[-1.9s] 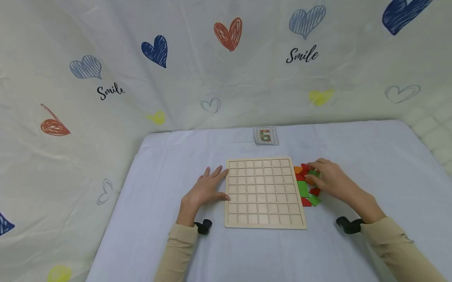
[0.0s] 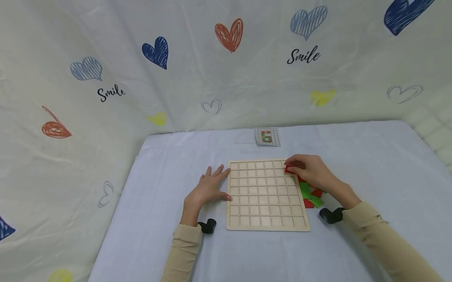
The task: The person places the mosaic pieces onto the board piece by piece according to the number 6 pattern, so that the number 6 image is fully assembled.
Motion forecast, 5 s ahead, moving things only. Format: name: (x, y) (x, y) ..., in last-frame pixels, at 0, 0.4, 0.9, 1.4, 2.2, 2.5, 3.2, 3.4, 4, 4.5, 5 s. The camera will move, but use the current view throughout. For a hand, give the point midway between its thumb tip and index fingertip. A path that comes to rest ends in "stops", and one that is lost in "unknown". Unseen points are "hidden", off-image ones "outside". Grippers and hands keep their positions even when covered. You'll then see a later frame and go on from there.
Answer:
red quarter-circle mosaic piece: (288, 169) (277, 171) (270, 172) stops
orange square mosaic piece: hidden hidden hidden hidden hidden hidden (301, 170) (300, 170) (301, 170) (296, 168) (284, 170)
right hand: (294, 167) (282, 169) (274, 170) (272, 171) (287, 169) (298, 170) (306, 171) (306, 172) (304, 172) (301, 170) (291, 171)

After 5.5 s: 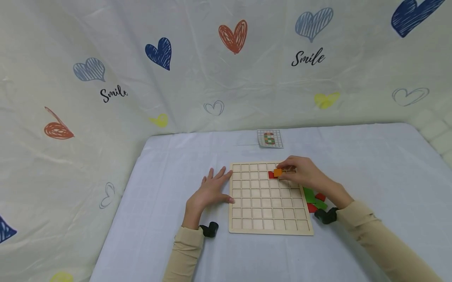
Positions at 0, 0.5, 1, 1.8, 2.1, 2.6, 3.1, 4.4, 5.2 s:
orange square mosaic piece: (278, 172) (267, 174) (263, 174) stops
red quarter-circle mosaic piece: hidden (311, 170) (311, 170) (311, 170) (311, 170) (311, 170) (311, 170) (306, 166) (291, 169)
right hand: (285, 174) (274, 175) (269, 176) (274, 175) (282, 175) (300, 173) (314, 171) (310, 169) (296, 168)

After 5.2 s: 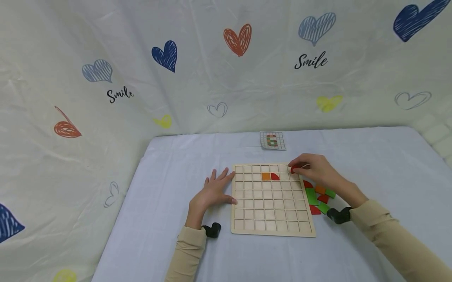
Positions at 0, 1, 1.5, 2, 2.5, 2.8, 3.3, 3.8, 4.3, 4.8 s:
red quarter-circle mosaic piece: (294, 170) (267, 174) (258, 176) stops
right hand: (298, 170) (275, 173) (265, 174) (262, 176) (261, 176) (265, 174) (283, 176) (311, 174) (329, 178) (328, 184)

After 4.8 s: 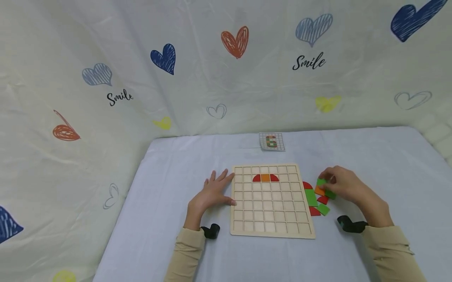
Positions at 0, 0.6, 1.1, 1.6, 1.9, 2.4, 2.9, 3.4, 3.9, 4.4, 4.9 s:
green square mosaic piece: (321, 183) (320, 182) (318, 181) (308, 178) (303, 179) (289, 180) (275, 182) (265, 183) (256, 186) stops
right hand: (328, 185) (325, 182) (324, 179) (315, 178) (310, 179) (297, 181) (283, 183) (273, 184) (263, 187) stops

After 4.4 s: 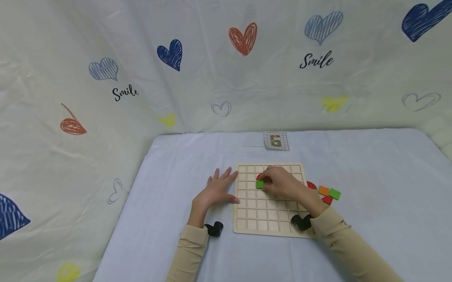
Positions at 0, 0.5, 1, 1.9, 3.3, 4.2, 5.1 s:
orange square mosaic piece: (324, 190) (324, 190) (324, 190) (324, 190) (323, 188) (307, 188) (286, 189)
right hand: (267, 185) (269, 185) (281, 187) (317, 191) (327, 191) (313, 191) (293, 191)

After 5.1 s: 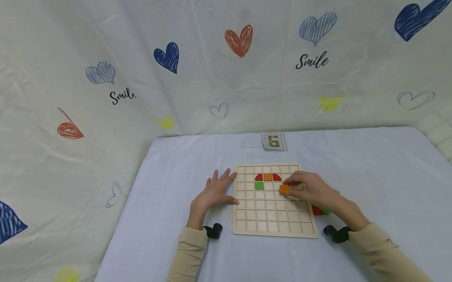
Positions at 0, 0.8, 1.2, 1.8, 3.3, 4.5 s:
orange square mosaic piece: (284, 189) (269, 193) (263, 193) stops
right hand: (291, 191) (275, 195) (269, 195) (267, 196) (302, 191) (318, 194)

